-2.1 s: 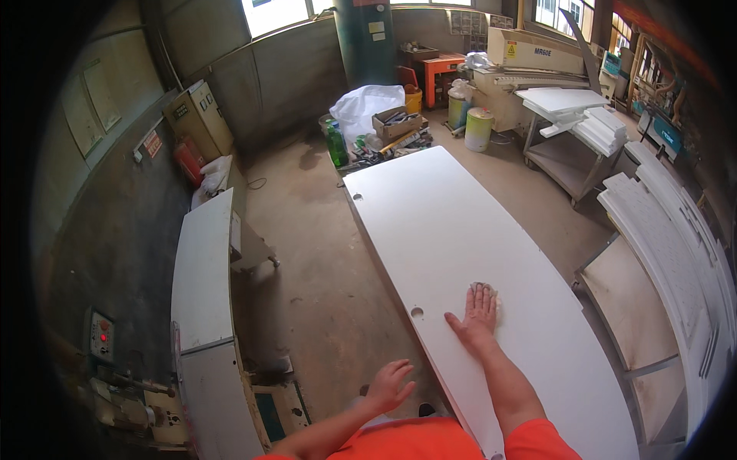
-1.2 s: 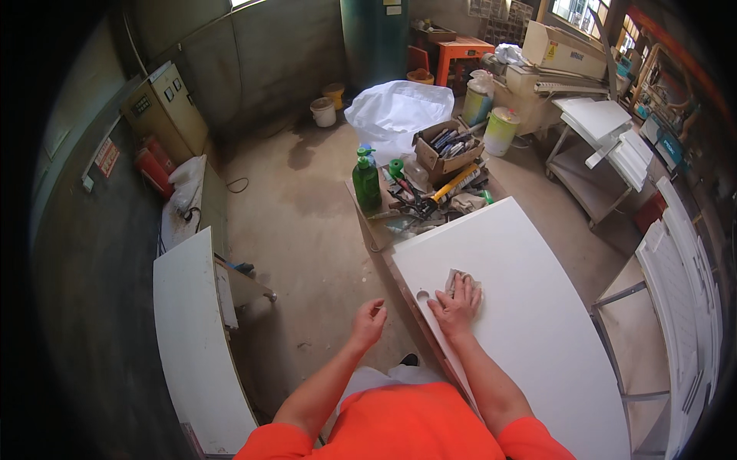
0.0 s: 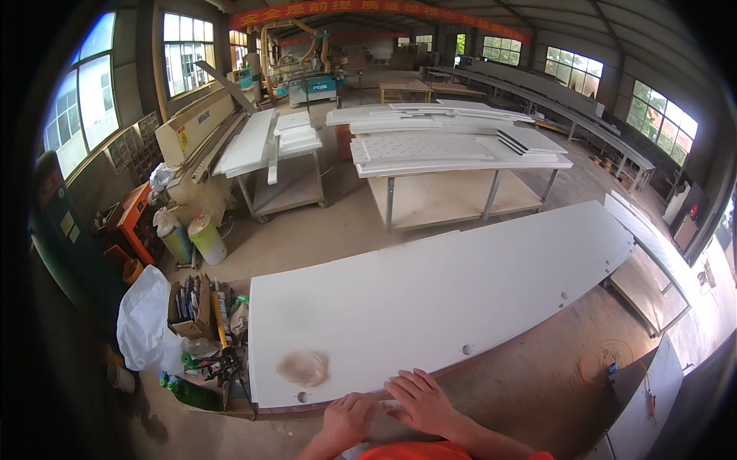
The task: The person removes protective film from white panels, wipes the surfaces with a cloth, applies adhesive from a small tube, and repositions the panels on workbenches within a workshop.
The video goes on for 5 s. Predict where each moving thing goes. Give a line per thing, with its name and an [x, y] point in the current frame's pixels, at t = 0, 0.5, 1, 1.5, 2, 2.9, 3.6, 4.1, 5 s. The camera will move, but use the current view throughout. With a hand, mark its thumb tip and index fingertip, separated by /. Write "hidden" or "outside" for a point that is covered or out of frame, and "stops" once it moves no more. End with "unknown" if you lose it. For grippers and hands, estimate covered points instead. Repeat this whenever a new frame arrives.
small white adhesive tube: [386, 405] [543, 403] [597, 335] [631, 303] [633, 250] [626, 216] [632, 219] [631, 218] [580, 234]
left hand: [371, 407]/[368, 403] [536, 398]/[529, 398] [583, 336]/[586, 336] [632, 304]/[631, 308] [636, 249]/[634, 251] [626, 216]/[627, 218] [631, 220]/[632, 217] [631, 218]/[631, 217] [575, 231]/[579, 237]
right hand: [392, 405]/[396, 391] [544, 406]/[542, 403] [603, 331]/[601, 335] [633, 305]/[637, 299] [642, 252]/[640, 243] [629, 215]/[626, 209] [638, 220]/[635, 211] [637, 219]/[634, 211] [600, 213]/[596, 209]

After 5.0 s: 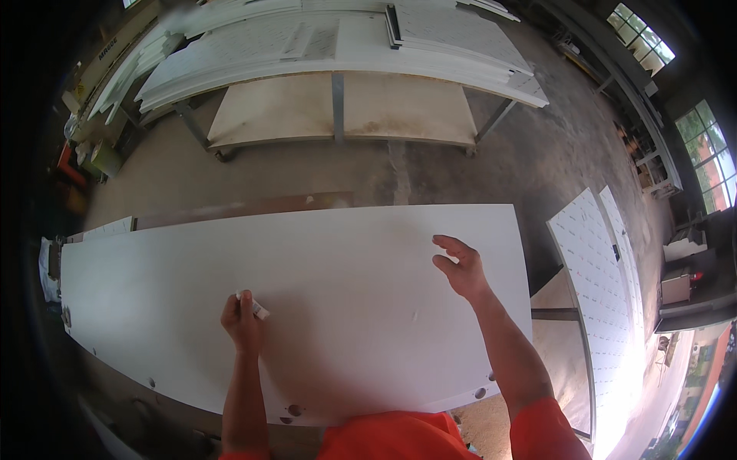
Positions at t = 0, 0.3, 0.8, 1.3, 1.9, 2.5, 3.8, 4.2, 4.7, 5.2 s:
right hand: [435, 259]/[435, 241] [429, 224]/[424, 206] [429, 222]/[420, 208] [414, 217]/[426, 202] [436, 204]/[439, 197] [426, 211]/[421, 207] [427, 205]/[427, 201] [421, 207]/[424, 199] [422, 205]/[423, 199] [443, 197]/[441, 190]

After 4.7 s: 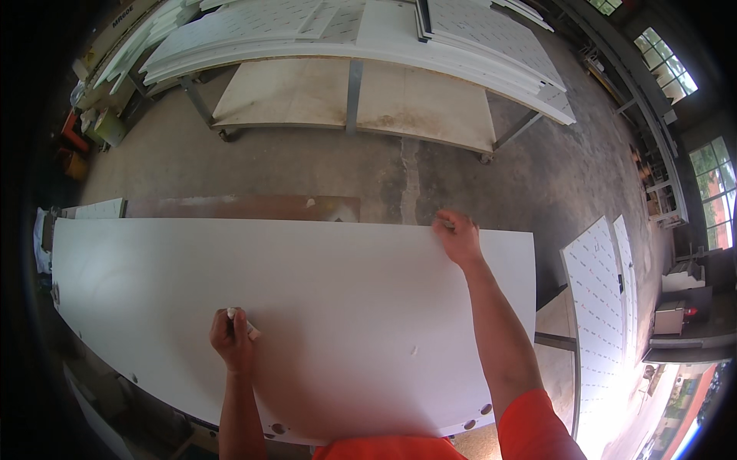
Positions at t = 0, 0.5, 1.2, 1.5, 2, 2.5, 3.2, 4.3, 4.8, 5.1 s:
crumpled beige cloth: [56, 294] [56, 294] [56, 294] [56, 294] [56, 294] [56, 294] [56, 294] [56, 294] [61, 290] [71, 296]
small white adhesive tube: [245, 324] [246, 325] [242, 328] [246, 319] [262, 401] outside [140, 453] [67, 314] [66, 284] hidden
left hand: [236, 310]/[240, 321] [237, 312]/[241, 319] [234, 311]/[235, 322] [236, 301]/[240, 313] [250, 385]/[258, 391] outside [133, 451]/[138, 450] [66, 312]/[69, 314] [64, 284]/[69, 283] [62, 294]/[63, 290]
right hand: [437, 223]/[438, 216] [461, 218]/[460, 210] [453, 314]/[463, 291] [591, 364]/[598, 363] [542, 265]/[553, 278] [193, 401]/[201, 397] [116, 351]/[110, 331] [64, 309]/[63, 297] [64, 300]/[61, 291] [73, 304]/[73, 298]

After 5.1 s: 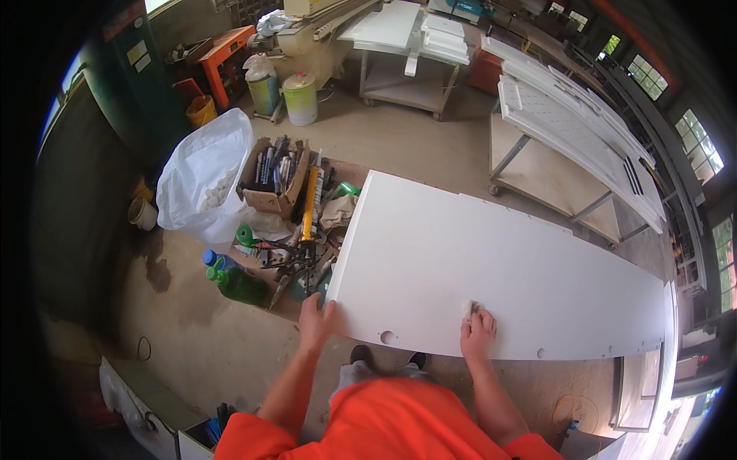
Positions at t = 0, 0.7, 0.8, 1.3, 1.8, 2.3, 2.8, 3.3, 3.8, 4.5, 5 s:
crumpled beige cloth: [472, 310] [464, 336] [532, 342] [559, 379] [544, 393] [553, 390] [601, 376] [598, 387] [625, 397] [678, 356] [695, 260]
long white panel with hinge holes and printed film backing: [536, 287] [539, 292] [543, 295] [535, 315] [533, 317] [551, 322] [571, 310] [580, 319] [578, 343] [602, 338] [627, 262]
left hand: [334, 304]/[317, 295] [320, 318]/[321, 323] [313, 318]/[316, 324] [308, 364]/[313, 370] [287, 363]/[291, 362] [347, 379]/[322, 365] [501, 394]/[501, 374] [485, 397]/[487, 378] [532, 408]/[537, 398] [615, 367]/[615, 357] [633, 214]/[623, 196]
right hand: [467, 323]/[472, 313] [461, 349]/[460, 338] [523, 350]/[529, 344] [560, 370]/[557, 370] [548, 383]/[546, 382] [561, 381]/[555, 379] [604, 367]/[602, 366] [600, 378]/[596, 377] [627, 389]/[626, 386] [684, 345]/[676, 348] [693, 259]/[689, 267]

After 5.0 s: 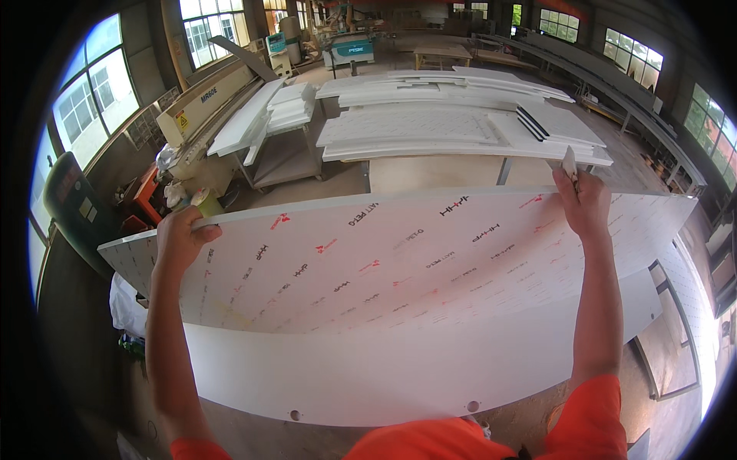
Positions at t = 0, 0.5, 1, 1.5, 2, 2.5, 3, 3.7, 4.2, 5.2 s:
crumpled beige cloth: [570, 167] [484, 167] [471, 226] [404, 281] [272, 316] [163, 369] [140, 337] [151, 336] [177, 318] [222, 261]
long white panel with hinge holes and printed film backing: [403, 259] [400, 274] [385, 322] [361, 337] [323, 330] stops
left hand: [222, 229]/[199, 224] [343, 349]/[307, 328] [363, 386]/[323, 372] [375, 402]/[344, 385] [256, 440]/[240, 430] [169, 383]/[162, 374] [125, 342]/[124, 341] [124, 346]/[122, 344] [177, 370]/[169, 359] [187, 371]/[180, 359]
right hand: [556, 170]/[567, 189] [476, 169]/[487, 177] [467, 228]/[478, 233] [403, 302]/[405, 274] [278, 323]/[272, 312] [161, 362]/[160, 363] [138, 323]/[135, 330] [149, 322]/[149, 328] [178, 328]/[178, 316] [219, 271]/[227, 258]

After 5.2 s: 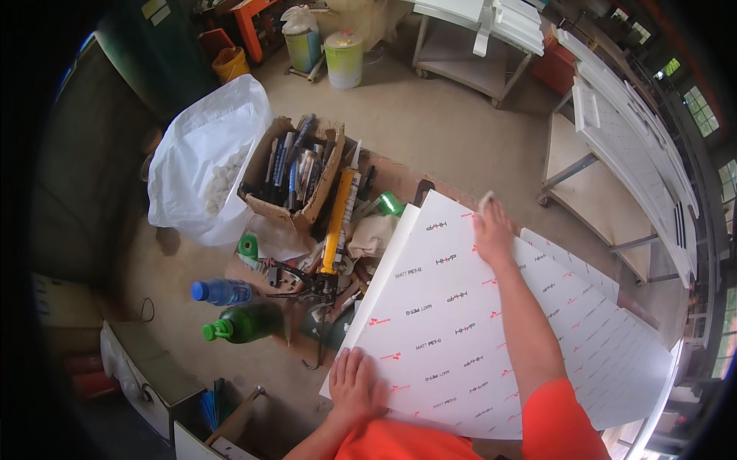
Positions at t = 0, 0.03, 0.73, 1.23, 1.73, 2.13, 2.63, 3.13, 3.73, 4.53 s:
crumpled beige cloth: [486, 204] [465, 194] [358, 370] [348, 370] [520, 424] [548, 423] [596, 428] [588, 426] [548, 426] [585, 422]
left hand: [381, 382]/[366, 358] [381, 382]/[365, 358] [323, 357]/[322, 323] [298, 327]/[314, 312] [374, 354]/[368, 330] [361, 342]/[353, 320] [480, 421]/[497, 408] [530, 451]/[545, 432] [518, 428]/[524, 418] [504, 421]/[503, 407]
right hand: [479, 218]/[492, 203] [455, 214]/[470, 195] [362, 397]/[363, 374] [327, 395]/[348, 371] [481, 430]/[517, 417] [512, 430]/[543, 418] [576, 423]/[593, 422] [569, 433]/[584, 423] [528, 444]/[549, 426] [556, 435]/[579, 421]

